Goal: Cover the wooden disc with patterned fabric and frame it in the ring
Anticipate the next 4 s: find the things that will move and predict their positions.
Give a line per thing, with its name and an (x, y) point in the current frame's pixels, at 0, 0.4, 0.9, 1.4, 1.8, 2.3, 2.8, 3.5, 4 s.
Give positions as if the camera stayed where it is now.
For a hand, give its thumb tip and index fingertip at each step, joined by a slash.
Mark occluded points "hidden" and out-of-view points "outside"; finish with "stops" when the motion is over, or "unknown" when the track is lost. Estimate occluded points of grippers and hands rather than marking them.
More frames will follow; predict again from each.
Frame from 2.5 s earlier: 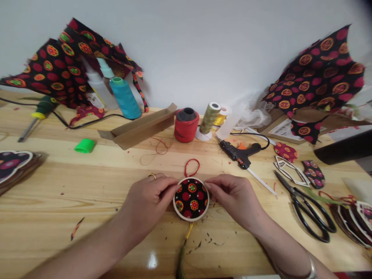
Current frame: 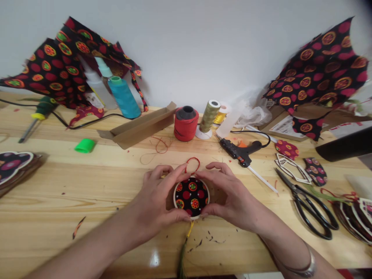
left hand: (189, 212)/(186, 166) (190, 212)/(187, 166) (189, 210)/(187, 165) (189, 215)/(188, 186) (188, 210)/(189, 183) (178, 204)/(178, 181) (174, 206)/(175, 181) (184, 208)/(178, 179) (182, 211)/(177, 175)
right hand: (201, 213)/(195, 173) (200, 213)/(194, 173) (199, 214)/(194, 172) (200, 215)/(193, 176) (200, 215)/(192, 179) (199, 213)/(191, 180) (199, 213)/(193, 175) (202, 220)/(199, 176) (199, 224)/(194, 181)

